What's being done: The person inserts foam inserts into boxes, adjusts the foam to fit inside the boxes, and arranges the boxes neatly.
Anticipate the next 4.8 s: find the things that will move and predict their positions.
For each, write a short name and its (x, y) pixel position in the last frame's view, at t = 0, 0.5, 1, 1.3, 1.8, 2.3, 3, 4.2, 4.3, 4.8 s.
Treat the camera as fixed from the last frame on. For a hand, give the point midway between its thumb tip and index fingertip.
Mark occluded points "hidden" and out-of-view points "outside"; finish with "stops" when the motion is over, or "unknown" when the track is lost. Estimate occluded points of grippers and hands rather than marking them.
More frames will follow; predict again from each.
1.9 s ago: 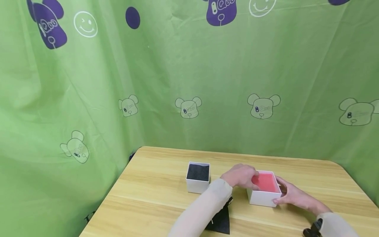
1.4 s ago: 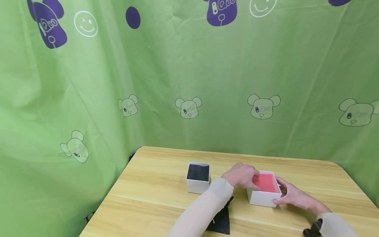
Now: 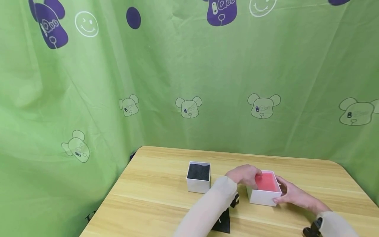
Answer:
black foam sheet: (223, 223) (223, 223) (223, 223) (223, 223) (219, 217) (219, 216) (220, 217) (224, 206) (226, 203) (239, 190)
left hand: (268, 182) (264, 178) (245, 191) (236, 203) (227, 214) (227, 216) (226, 216) (230, 204) (232, 201) (245, 190)

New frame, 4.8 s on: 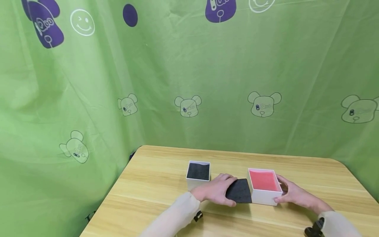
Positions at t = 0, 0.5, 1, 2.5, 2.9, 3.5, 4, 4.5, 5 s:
black foam sheet: (239, 191) (253, 187) (261, 181) (268, 181) (269, 181) (270, 182) stops
left hand: (245, 189) (259, 185) (267, 180) (276, 180) (277, 179) (282, 180) (283, 180) stops

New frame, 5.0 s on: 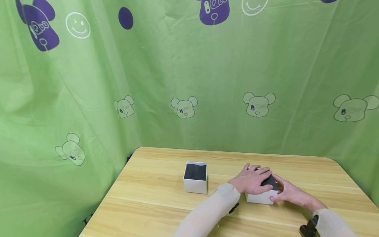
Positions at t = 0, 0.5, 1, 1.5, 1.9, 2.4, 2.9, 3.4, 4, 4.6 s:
left hand: (281, 178) (282, 179) (282, 179) (281, 178) (277, 178) (275, 181) (265, 179) (264, 179) (265, 180) (268, 179)

